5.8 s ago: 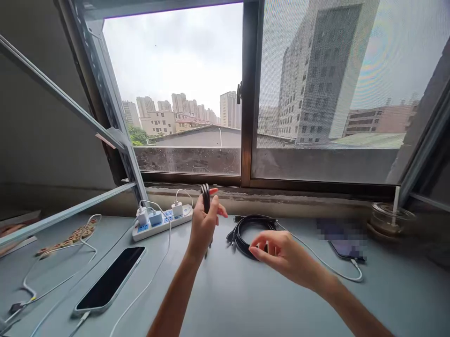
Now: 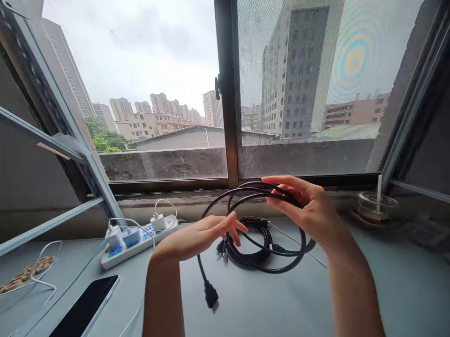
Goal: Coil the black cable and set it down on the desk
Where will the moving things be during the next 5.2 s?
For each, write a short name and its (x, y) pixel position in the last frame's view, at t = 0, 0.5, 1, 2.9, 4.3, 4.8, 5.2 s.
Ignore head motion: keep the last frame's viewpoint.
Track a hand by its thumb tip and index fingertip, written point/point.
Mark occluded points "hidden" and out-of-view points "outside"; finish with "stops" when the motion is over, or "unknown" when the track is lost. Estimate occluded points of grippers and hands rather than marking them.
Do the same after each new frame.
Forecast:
black HDMI cable: (259, 225) (267, 195) (243, 210) (270, 181) (270, 211) (238, 197) (241, 189)
left hand: (236, 214)/(245, 235) (246, 188)/(237, 176) (221, 183)/(209, 211) unknown
right hand: (266, 199)/(262, 181) (280, 183)/(283, 168) (253, 195)/(249, 178) (284, 192)/(277, 175) (271, 183)/(263, 181) (259, 185)/(262, 162) (266, 176)/(263, 165)

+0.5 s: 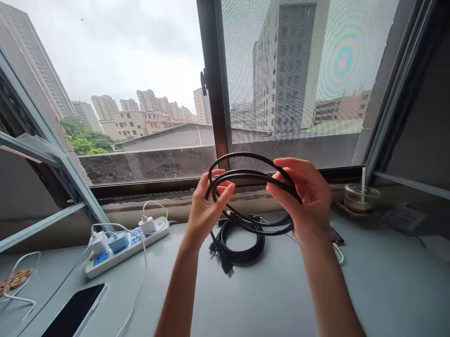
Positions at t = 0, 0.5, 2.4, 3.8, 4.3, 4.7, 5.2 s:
black HDMI cable: (253, 194) (230, 211) (253, 180) (257, 210) (225, 198) (227, 189) (231, 194)
left hand: (233, 188)/(224, 176) (207, 184)/(194, 214) unknown
right hand: (264, 182)/(267, 166) (238, 195)/(235, 177) (267, 191)/(260, 173) (257, 182)/(250, 179) (246, 184)/(249, 160) (253, 174)/(250, 163) (251, 185)/(249, 190)

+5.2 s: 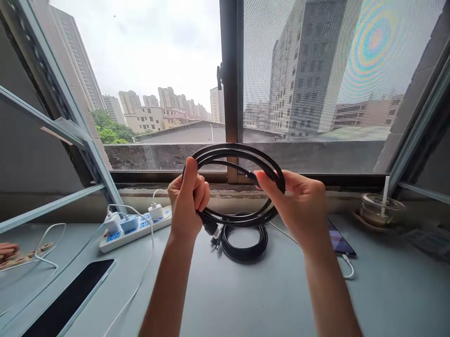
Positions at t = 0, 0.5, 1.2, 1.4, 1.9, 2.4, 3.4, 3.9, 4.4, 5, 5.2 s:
black HDMI cable: (236, 184) (238, 189) (247, 186) (251, 188) (256, 195) (244, 199) (252, 210) (247, 223) (249, 230) stops
left hand: (193, 159)/(187, 200) (201, 162)/(195, 202) (209, 170)/(209, 206) (212, 175)/(212, 209) (223, 167)/(221, 197) (224, 171)/(218, 194) (230, 177)/(232, 198) (228, 218)/(233, 207) (237, 221)/(230, 214) (237, 219)/(236, 208) (236, 222)/(235, 210)
right hand: (256, 176)/(255, 183) (261, 182)/(259, 186) (269, 180)/(265, 185) (272, 180)/(267, 187) (264, 181)/(258, 199) (284, 168)/(252, 179) (264, 185)/(261, 172) (258, 214)/(253, 206) (260, 219)/(260, 211) (255, 210)/(255, 205) (255, 213)/(254, 209)

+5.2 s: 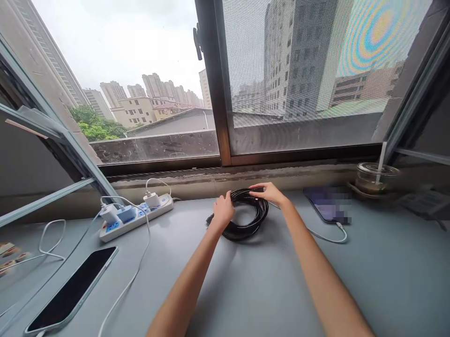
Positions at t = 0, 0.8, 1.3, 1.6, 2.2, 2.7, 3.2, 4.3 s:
black HDMI cable: (245, 211) (238, 214) (235, 217) (235, 218) (234, 216) (233, 214) stops
left hand: (230, 204)/(229, 193) (224, 209)/(220, 206) (221, 214)/(210, 225) (222, 216)/(217, 222) (214, 211)/(208, 209) (224, 246)/(241, 219) (218, 231)/(228, 231) (215, 213)/(213, 208)
right hand: (249, 193)/(248, 190) (246, 191)/(248, 194) (251, 193)/(250, 193) (249, 202)/(248, 199) (252, 198)/(250, 197) (257, 196)/(256, 192) (251, 201)/(250, 196) (256, 200)/(255, 207)

